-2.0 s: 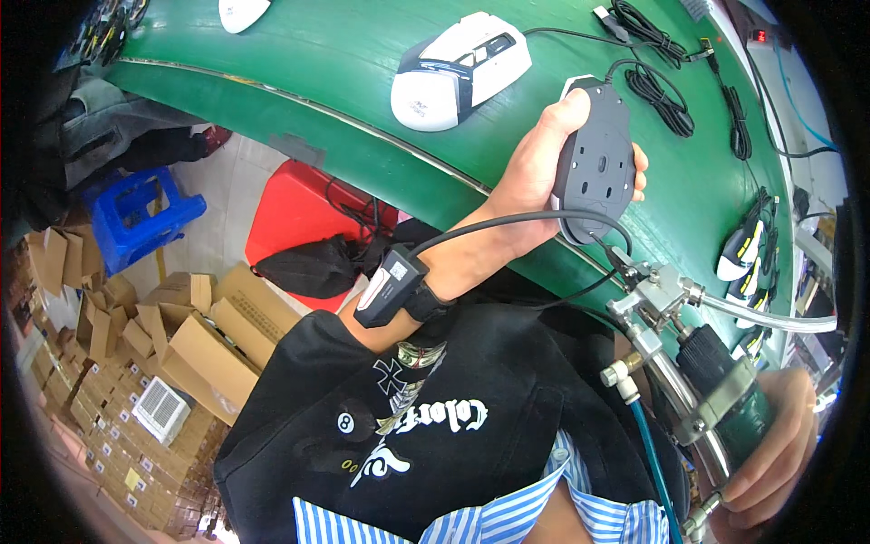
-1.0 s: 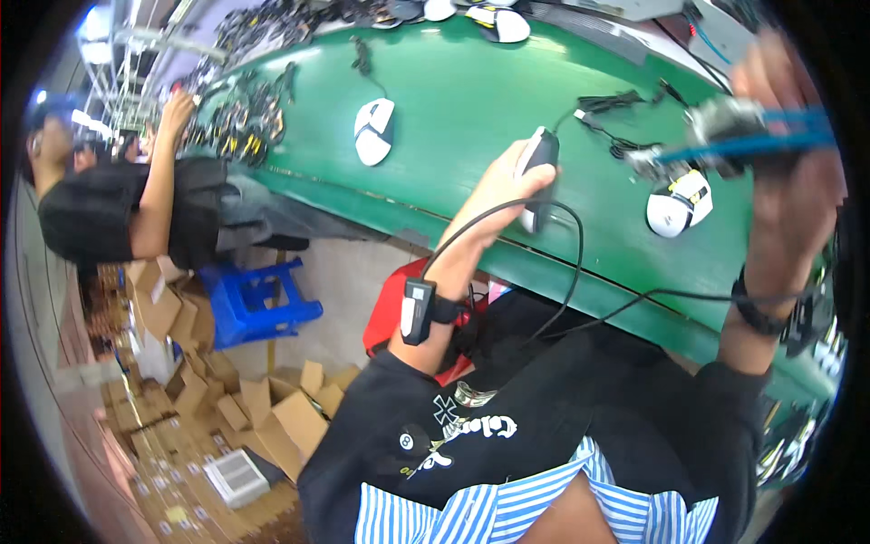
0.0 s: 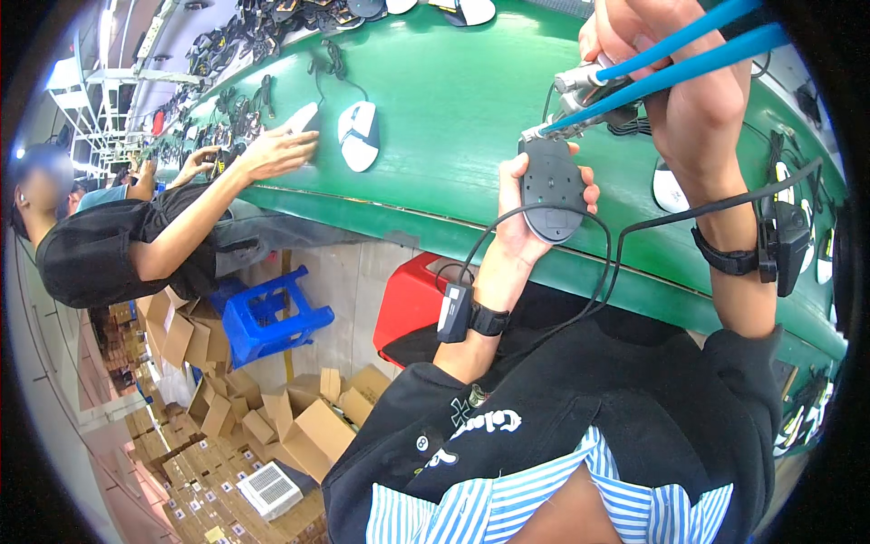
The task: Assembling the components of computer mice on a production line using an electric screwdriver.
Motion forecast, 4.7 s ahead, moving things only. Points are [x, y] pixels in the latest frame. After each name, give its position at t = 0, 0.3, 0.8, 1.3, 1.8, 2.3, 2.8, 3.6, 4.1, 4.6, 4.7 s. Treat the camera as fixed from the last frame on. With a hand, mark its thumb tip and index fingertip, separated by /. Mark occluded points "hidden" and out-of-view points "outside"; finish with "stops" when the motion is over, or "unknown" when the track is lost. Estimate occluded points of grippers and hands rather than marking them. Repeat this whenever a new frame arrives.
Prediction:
green electric screwdriver: [618, 84] [635, 44] [581, 66] [648, 52] [632, 126] [633, 101] [561, 140] [659, 181] [654, 192] [794, 171] [802, 171]
white and black wired mouse: [552, 188] [547, 184] [546, 184] [537, 181] [532, 182] [531, 181] [537, 183] [531, 183] [534, 181] [614, 144] [614, 144]
left hand: [520, 152]/[572, 147] [510, 147]/[564, 144] [510, 145]/[567, 147] [498, 143]/[549, 137] [489, 144]/[534, 131] [495, 140]/[538, 133] [494, 139]/[552, 130] [492, 137]/[540, 132] [492, 137]/[540, 133] [469, 100]/[400, 70] [429, 115]/[372, 96]

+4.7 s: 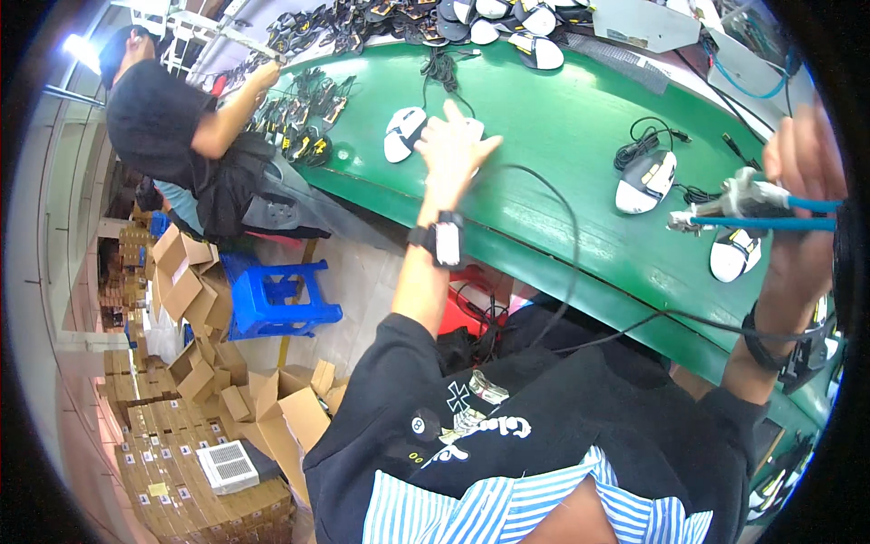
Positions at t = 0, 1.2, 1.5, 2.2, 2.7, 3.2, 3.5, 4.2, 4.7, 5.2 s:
green electric screwdriver: [775, 201] [630, 103] [637, 93] [630, 65] [600, 82] [610, 79] [582, 112] [608, 84] [617, 112] [629, 105]
white and black wired mouse: [469, 139] [579, 202] [576, 199] [570, 196] [571, 195] [567, 191] [565, 191] [551, 185] [549, 183] [542, 177]
left hand: [492, 141]/[448, 113] [554, 161]/[595, 168] [552, 162]/[594, 168] [547, 157]/[592, 165] [542, 158]/[589, 164] [535, 157]/[578, 158] [532, 155]/[577, 155] [523, 151]/[566, 151] [517, 151]/[559, 148] [509, 146]/[553, 146]
right hand: [826, 189]/[797, 119] [624, 17]/[628, 27] outside outside outside outside outside/[565, 2] outside [608, 8]/[612, 22] outside

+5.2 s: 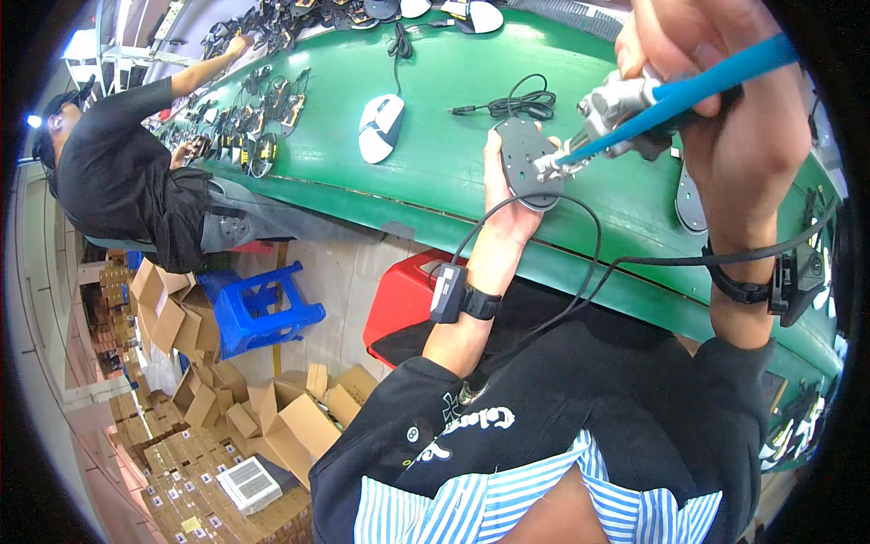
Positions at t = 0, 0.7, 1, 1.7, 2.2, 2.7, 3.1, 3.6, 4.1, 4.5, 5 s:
green electric screwdriver: [652, 112] [618, 118] [664, 115] outside [440, 25] [445, 30] [410, 11] [406, 45] [375, 36] [373, 73] [374, 70]
white and black wired mouse: [529, 165] [519, 161] [533, 140] [562, 181] stops
white and black wired mouse: [381, 128] [381, 128] [381, 128] [426, 122] [411, 139] [399, 137] [406, 136] [397, 133] [393, 128] [377, 129] [376, 133]
left hand: [486, 130]/[532, 124] [478, 134]/[527, 128] [516, 109]/[501, 84] [430, 119]/[466, 109] [439, 132]/[483, 122] [438, 130]/[484, 120] [437, 132]/[480, 120] [440, 132]/[484, 120] [430, 131]/[473, 117] [431, 134]/[465, 118] [425, 131]/[463, 115]

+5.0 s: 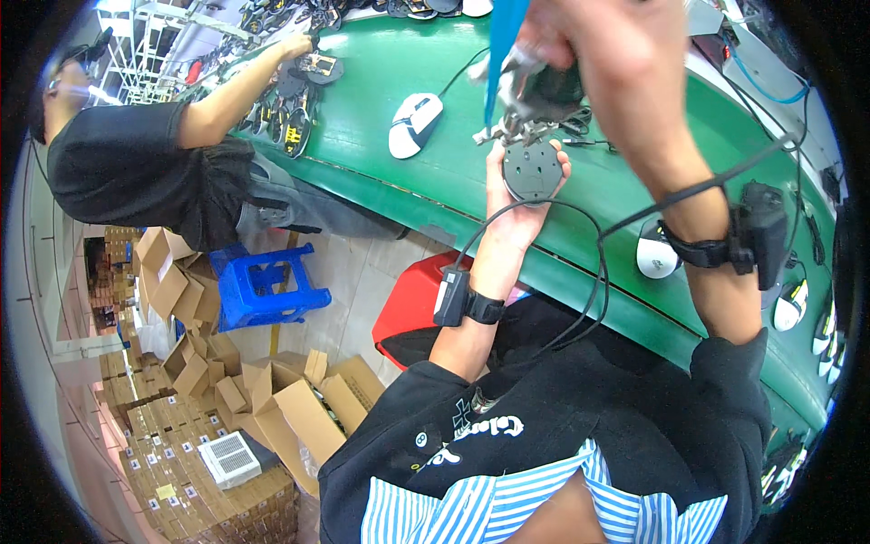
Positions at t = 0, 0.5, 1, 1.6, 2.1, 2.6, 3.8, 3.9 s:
green electric screwdriver: [548, 84] [588, 102] [594, 108] [602, 152] [626, 142] hidden [797, 402] [793, 433]
white and black wired mouse: [531, 162] [525, 161] [531, 162] [530, 162] [535, 159] [551, 143] [595, 187] [600, 187]
left hand: [496, 141]/[538, 133] [496, 145]/[521, 136] [497, 142]/[527, 134] [494, 144]/[529, 123] [498, 141]/[532, 126] [508, 117]/[560, 111] [557, 158]/[604, 156] [562, 158]/[607, 157]
right hand: outside outside outside [576, 28]/[556, 19] [579, 27]/[571, 23] unknown

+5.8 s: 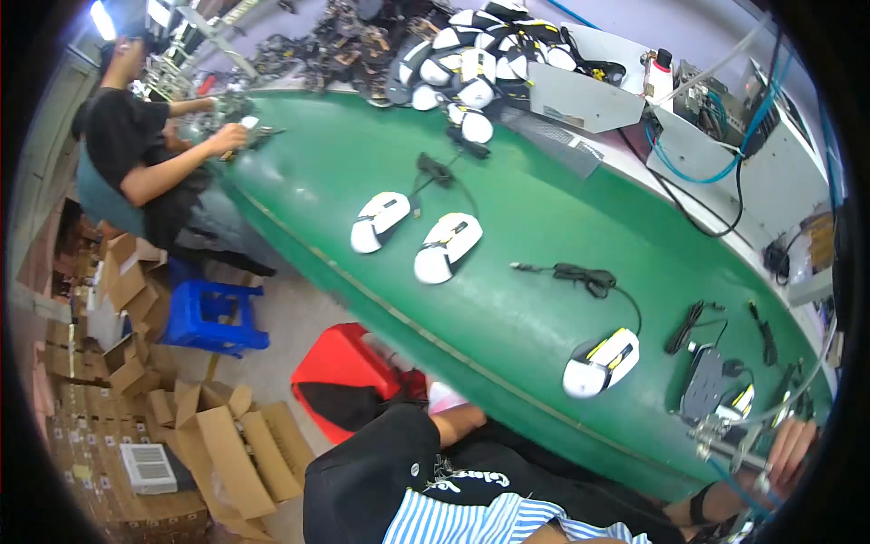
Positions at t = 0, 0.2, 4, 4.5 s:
green electric screwdriver: [775, 456] [764, 475] hidden hidden
black fabric pouch: [340, 403] [340, 403] [323, 410] [344, 406]
left hand: [510, 393]/[506, 389] [455, 425]/[455, 419] [348, 432]/[359, 422] [371, 441]/[378, 428]

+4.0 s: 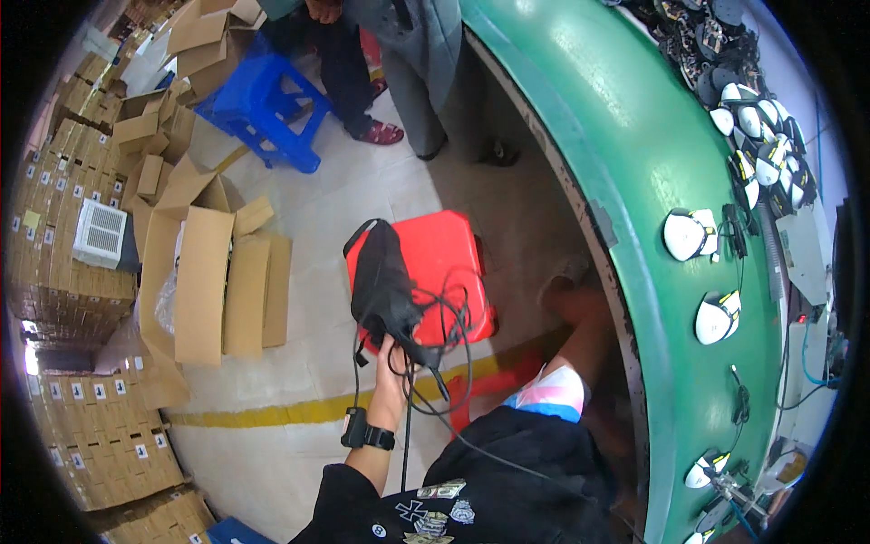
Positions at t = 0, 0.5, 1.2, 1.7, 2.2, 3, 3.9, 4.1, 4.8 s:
white and black wired mouse: hidden hidden hidden hidden [710, 76] [759, 404] [691, 454] [693, 456] [681, 449]
black fabric pouch: [383, 292] [395, 296] [428, 348] stops
left hand: [391, 333]/[408, 327] [391, 348]/[406, 338] [428, 407]/[431, 403] [625, 56]/[632, 29] [711, 84]/[713, 68] [768, 409]/[770, 375] [705, 434]/[706, 448] [705, 437]/[706, 456] [701, 413]/[703, 438]

